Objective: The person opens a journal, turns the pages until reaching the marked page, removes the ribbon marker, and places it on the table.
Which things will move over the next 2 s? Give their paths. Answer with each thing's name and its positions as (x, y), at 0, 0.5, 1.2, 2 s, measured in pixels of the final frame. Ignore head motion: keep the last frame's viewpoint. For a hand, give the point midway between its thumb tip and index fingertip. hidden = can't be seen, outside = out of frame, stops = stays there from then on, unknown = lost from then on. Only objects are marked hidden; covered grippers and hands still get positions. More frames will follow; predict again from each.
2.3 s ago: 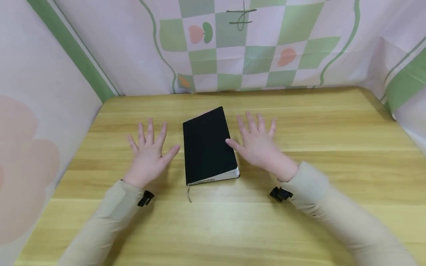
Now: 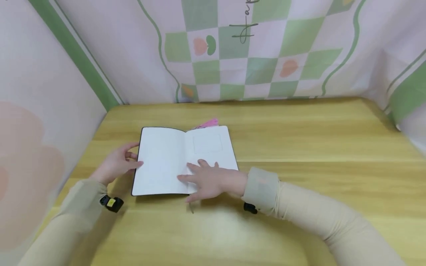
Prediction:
right hand: (190, 188) (215, 156) (220, 139) (221, 139)

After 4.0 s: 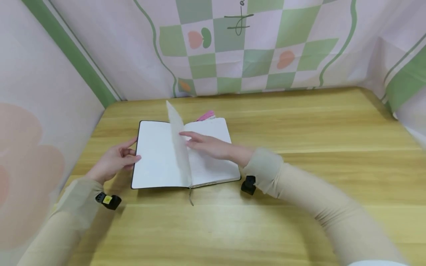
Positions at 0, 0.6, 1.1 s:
right hand: (192, 138) (176, 161) unknown

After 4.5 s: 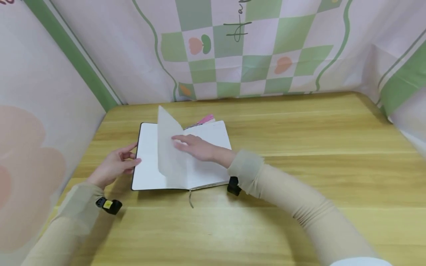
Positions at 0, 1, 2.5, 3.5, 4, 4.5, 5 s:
right hand: (182, 140) (180, 161) (218, 136) (223, 131) (212, 123) (185, 152) (176, 165)

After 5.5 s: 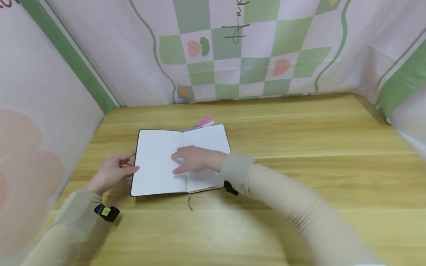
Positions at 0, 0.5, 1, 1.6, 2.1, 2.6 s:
right hand: (181, 165) (206, 152) (216, 138) (215, 140) (223, 138) (224, 135)

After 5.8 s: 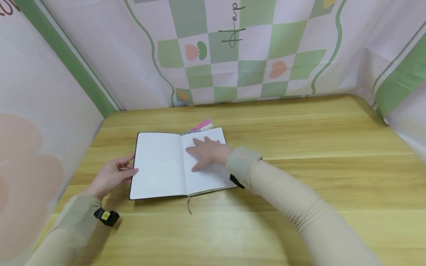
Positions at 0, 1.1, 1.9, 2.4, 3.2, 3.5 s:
right hand: (197, 159) (214, 140) (222, 135) (216, 127) (179, 160) (176, 168)

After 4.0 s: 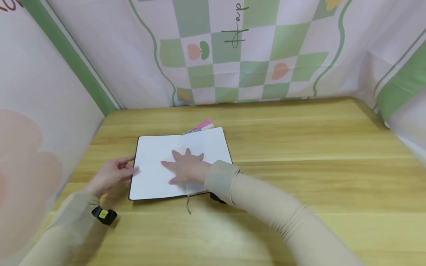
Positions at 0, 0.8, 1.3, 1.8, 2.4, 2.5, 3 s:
right hand: (173, 172) (208, 153) (213, 143) (214, 143) (220, 142) (223, 143) (230, 143)

